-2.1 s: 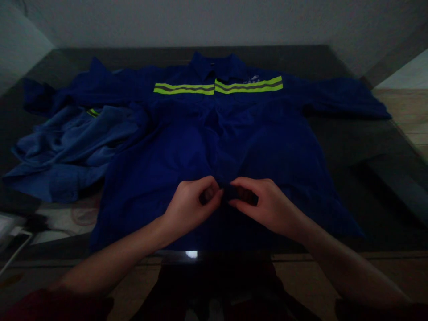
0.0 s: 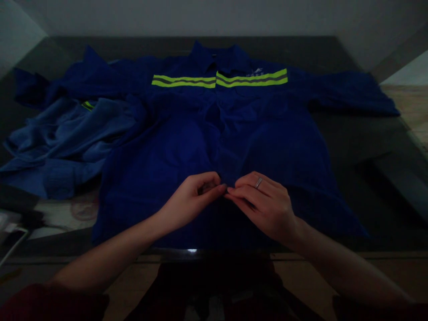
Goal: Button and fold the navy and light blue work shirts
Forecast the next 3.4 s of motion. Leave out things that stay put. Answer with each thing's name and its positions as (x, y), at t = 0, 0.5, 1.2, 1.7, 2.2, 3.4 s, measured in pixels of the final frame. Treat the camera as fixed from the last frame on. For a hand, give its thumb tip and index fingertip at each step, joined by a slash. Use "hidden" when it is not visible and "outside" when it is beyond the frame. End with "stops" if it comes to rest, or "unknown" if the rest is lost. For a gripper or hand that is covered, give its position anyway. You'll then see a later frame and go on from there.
navy work shirt with reflective stripes: (220, 141) (219, 142) (219, 142) (219, 142) (218, 143) (219, 152)
left hand: (228, 186)/(217, 197) (225, 186)/(221, 190) (228, 192)/(221, 199) (230, 195)/(221, 198) (227, 196)/(221, 197) (133, 198)/(141, 189)
right hand: (230, 193)/(229, 201) (231, 189)/(228, 191) (234, 188)/(229, 191) (234, 183)/(231, 185) (231, 187)/(230, 184) (340, 237)/(337, 217)

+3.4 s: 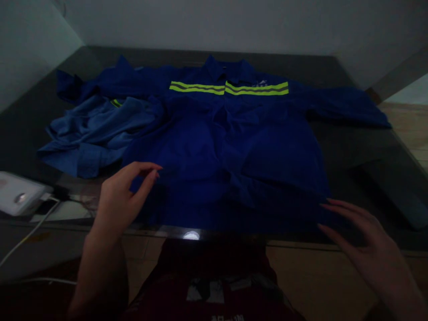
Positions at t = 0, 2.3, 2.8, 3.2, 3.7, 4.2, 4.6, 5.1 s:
left hand: (154, 174)/(160, 169) (101, 217)/(104, 205) (181, 243)/(191, 236) (213, 244)/(219, 243) (212, 305)/(223, 305) (194, 223)/(201, 202) (144, 206)/(144, 186) (129, 200)/(132, 183)
right hand: (326, 224)/(324, 208) (353, 230)/(340, 208) (256, 237)/(238, 226) (237, 249)/(228, 233) (245, 250)/(230, 247) (268, 253)/(256, 237) (309, 217)/(316, 194) (323, 225)/(318, 208)

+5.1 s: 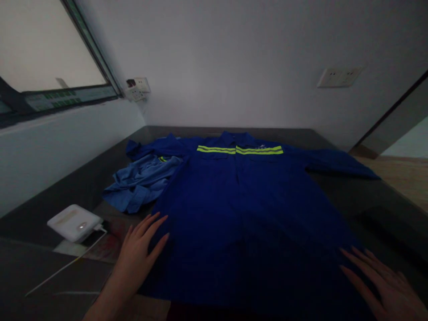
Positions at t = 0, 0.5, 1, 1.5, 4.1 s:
navy work shirt with reflective stripes: (239, 196) (239, 196) (239, 196) (239, 196) (230, 187)
left hand: (164, 232)/(167, 217) (219, 151)/(222, 149) (226, 164)/(228, 156) (227, 165)/(228, 157) (132, 142)/(128, 136)
right hand: (346, 274)/(336, 256) (279, 172)/(274, 170) (266, 163)/(267, 157) (264, 163)/(264, 158) (218, 162)/(217, 159)

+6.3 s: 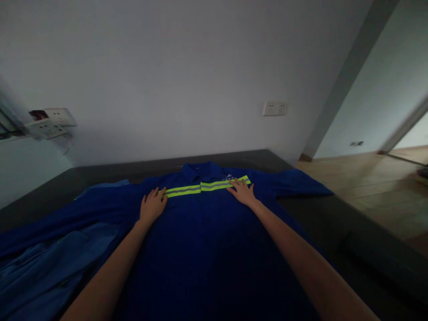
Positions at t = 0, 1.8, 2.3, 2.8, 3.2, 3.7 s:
left hand: (165, 196)/(165, 188) (242, 181)/(241, 174) (242, 181)/(240, 175) (249, 183)/(254, 183) (265, 202)/(268, 188) (267, 203)/(271, 199)

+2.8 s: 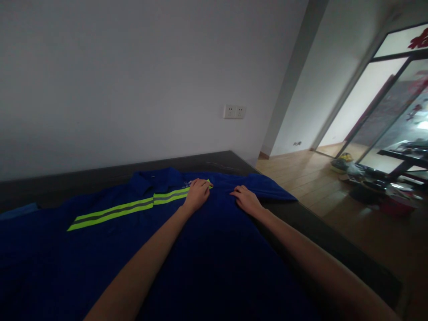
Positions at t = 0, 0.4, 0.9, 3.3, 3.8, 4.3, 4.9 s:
navy work shirt with reflective stripes: (168, 253) (168, 254) (166, 256) hidden hidden (142, 277) (152, 274)
left hand: (210, 189)/(214, 188) (226, 206)/(228, 192) (227, 208)/(230, 203) unknown
right hand: (239, 198)/(230, 196) (238, 198)/(239, 199) (237, 196)/(233, 196) (50, 263)/(61, 240) (39, 269)/(59, 241) (130, 177)/(116, 182) (171, 183)/(172, 171)

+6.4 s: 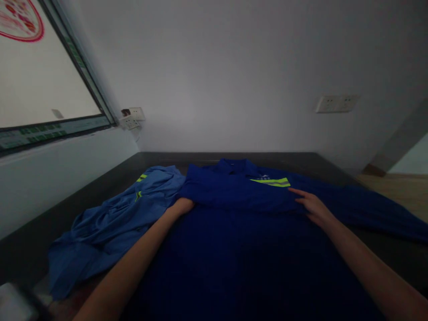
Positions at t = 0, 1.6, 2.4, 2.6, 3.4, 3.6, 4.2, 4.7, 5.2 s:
left hand: (198, 198)/(203, 195) (171, 192)/(176, 183) (173, 198)/(184, 192) (170, 200)/(181, 194) (176, 193)/(179, 192) (192, 184)/(195, 179) (187, 183)/(188, 176) (176, 194)/(177, 192) (170, 199)/(173, 189)

